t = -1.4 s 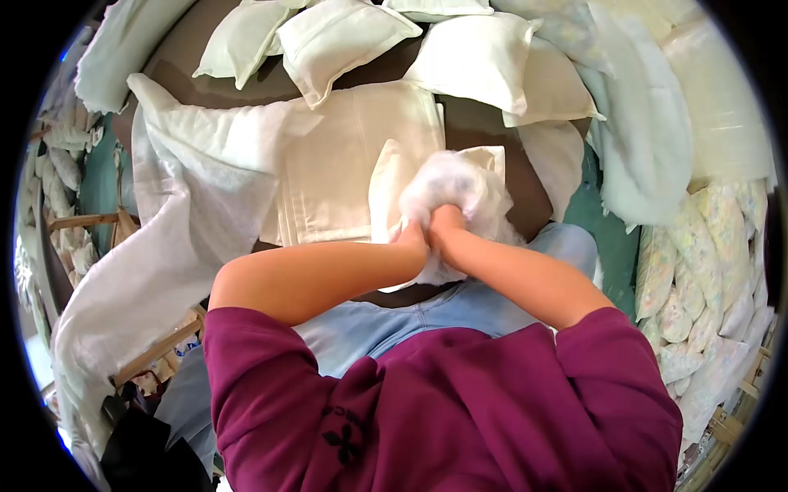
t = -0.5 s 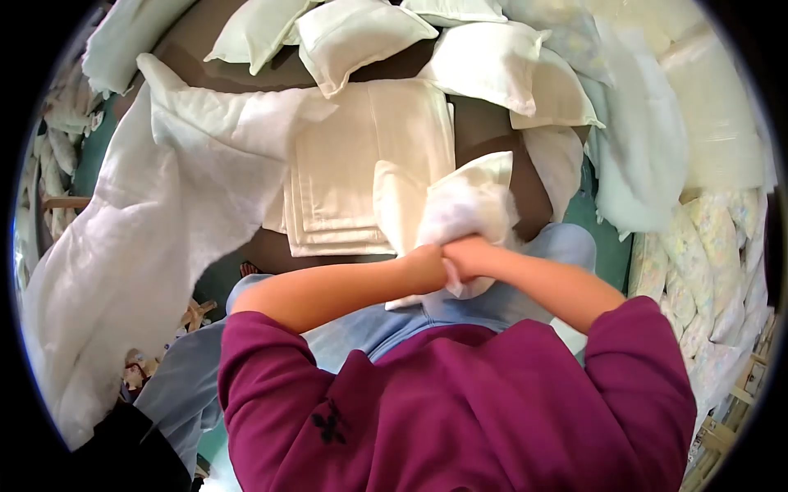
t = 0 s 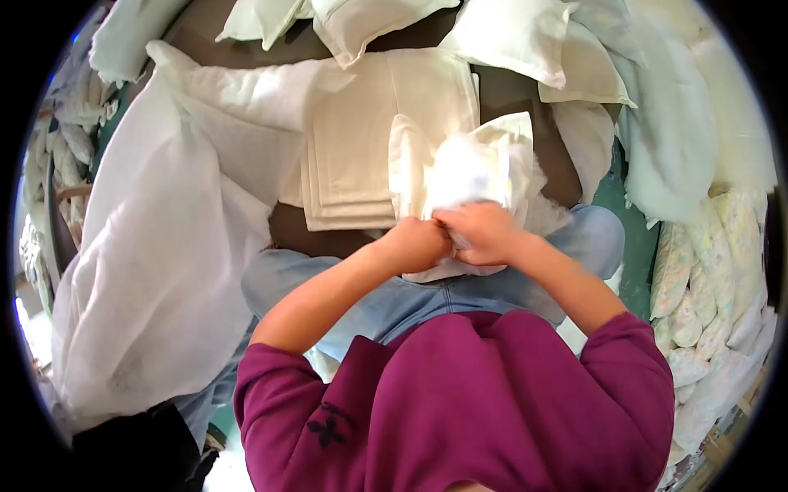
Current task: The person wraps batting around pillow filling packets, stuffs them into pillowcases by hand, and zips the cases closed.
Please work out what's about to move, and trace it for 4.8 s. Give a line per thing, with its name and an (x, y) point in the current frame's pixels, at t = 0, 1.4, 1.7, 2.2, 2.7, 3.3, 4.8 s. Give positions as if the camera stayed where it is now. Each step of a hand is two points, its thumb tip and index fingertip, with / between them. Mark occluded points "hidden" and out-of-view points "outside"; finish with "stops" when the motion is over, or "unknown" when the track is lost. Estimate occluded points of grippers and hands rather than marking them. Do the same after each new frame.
cream zippered pillowcase: (456, 191) (452, 202) (459, 199) (462, 196) (452, 182) (436, 190) (449, 190)
batting-wrapped filling packet: (470, 191) (460, 230) (473, 222) (465, 194) (440, 176) (444, 227) (462, 173)
left hand: (431, 254)/(431, 254) (462, 277)/(473, 260) (444, 271)/(432, 273) (455, 223)/(429, 221) (458, 218)/(441, 222) (485, 317)/(493, 288) (439, 169)/(421, 156)
right hand: (453, 245)/(441, 224) (489, 258)/(457, 223) (469, 248)/(462, 232) (432, 179)/(435, 174) (561, 194)/(573, 159) (456, 248)/(441, 232) (427, 182)/(435, 176)

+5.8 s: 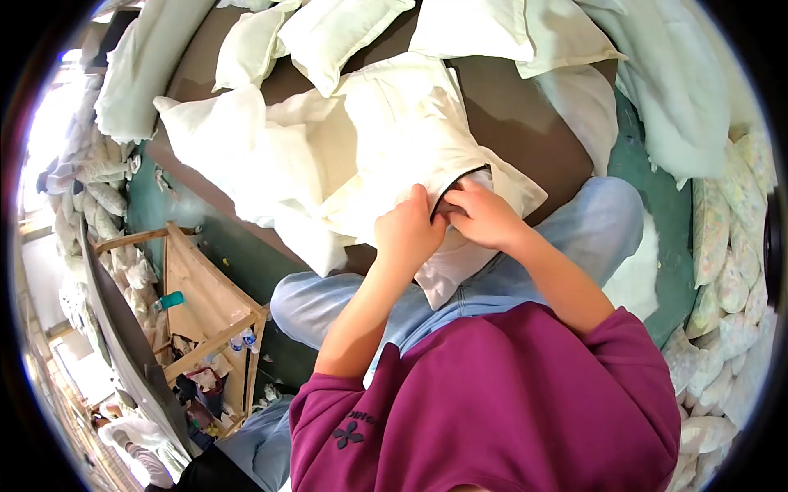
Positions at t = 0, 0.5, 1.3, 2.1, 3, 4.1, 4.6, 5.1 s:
cream zippered pillowcase: (431, 197) (437, 166) (419, 195) (425, 183) (442, 180) (461, 197) stops
batting-wrapped filling packet: (458, 197) (439, 170) (418, 216) (439, 198) (451, 205) (479, 215) (479, 211) (486, 203)
left hand: (438, 215)/(422, 207) (404, 201)/(417, 211) (386, 212)/(376, 209) (414, 201)/(401, 212) (422, 203)/(432, 214) (453, 196)/(451, 206) (455, 198)/(455, 208) (472, 216)/(463, 229)
right hand: (453, 214)/(449, 207) (523, 214)/(527, 188) (440, 204)/(434, 175) (414, 222)/(414, 215) (476, 229)/(467, 215) (450, 269)/(453, 269) (447, 256)/(450, 256) (492, 225)/(500, 223)

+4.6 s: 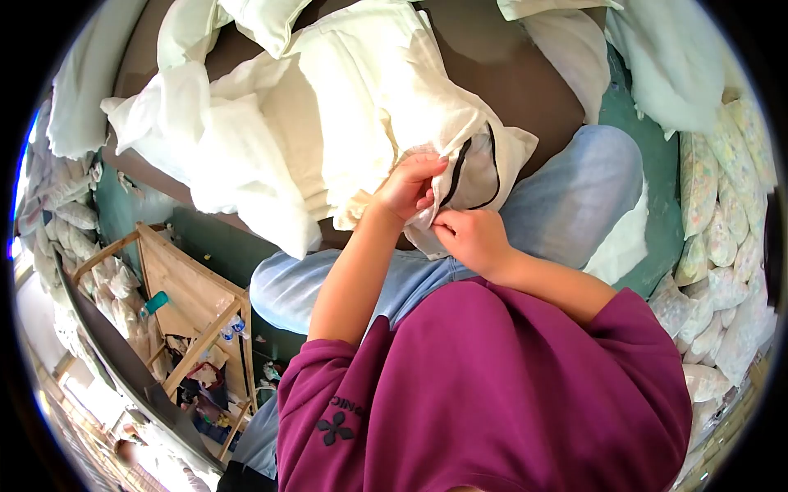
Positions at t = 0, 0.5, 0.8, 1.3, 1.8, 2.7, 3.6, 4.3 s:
cream zippered pillowcase: (441, 157) (444, 157) (440, 155) (447, 145) (449, 146) (444, 152) (454, 140) (439, 144)
batting-wrapped filling packet: (470, 172) (478, 162) (453, 165) (427, 135) hidden hidden hidden hidden
left hand: (441, 159)/(442, 171) (462, 178)/(452, 194) (425, 187)/(412, 194) (417, 103)/(414, 126) (478, 127)/(477, 150) (454, 127)/(453, 149) (453, 100)/(448, 103) (444, 204)/(446, 195)
right hand: (437, 226)/(439, 225) (488, 189)/(496, 186) (475, 205)/(484, 191) (439, 155)/(444, 146) (462, 164)/(458, 159) (473, 159)/(479, 161) (469, 106)/(465, 109) (471, 113)/(476, 110)

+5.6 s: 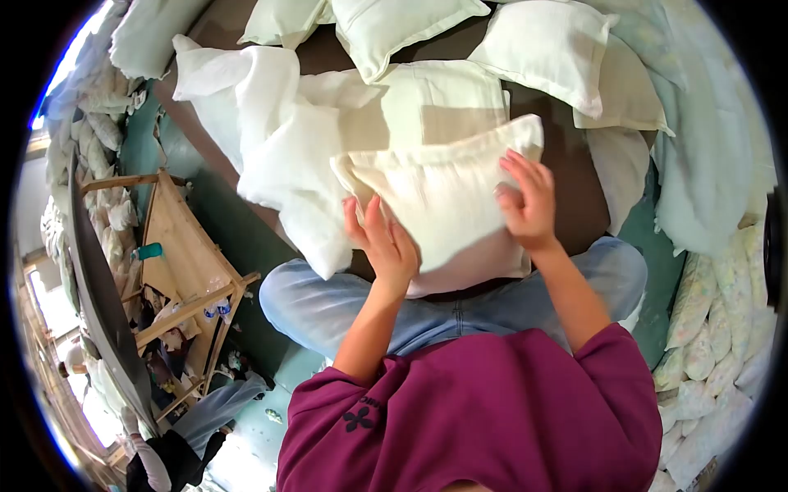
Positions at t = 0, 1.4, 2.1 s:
cream zippered pillowcase: (446, 207) (469, 223) (465, 217)
left hand: (395, 222)/(370, 199) (452, 218)/(433, 181) (420, 184)/(409, 155)
right hand: (506, 190)/(509, 163) (534, 223)/(533, 193) (519, 189)/(539, 167)

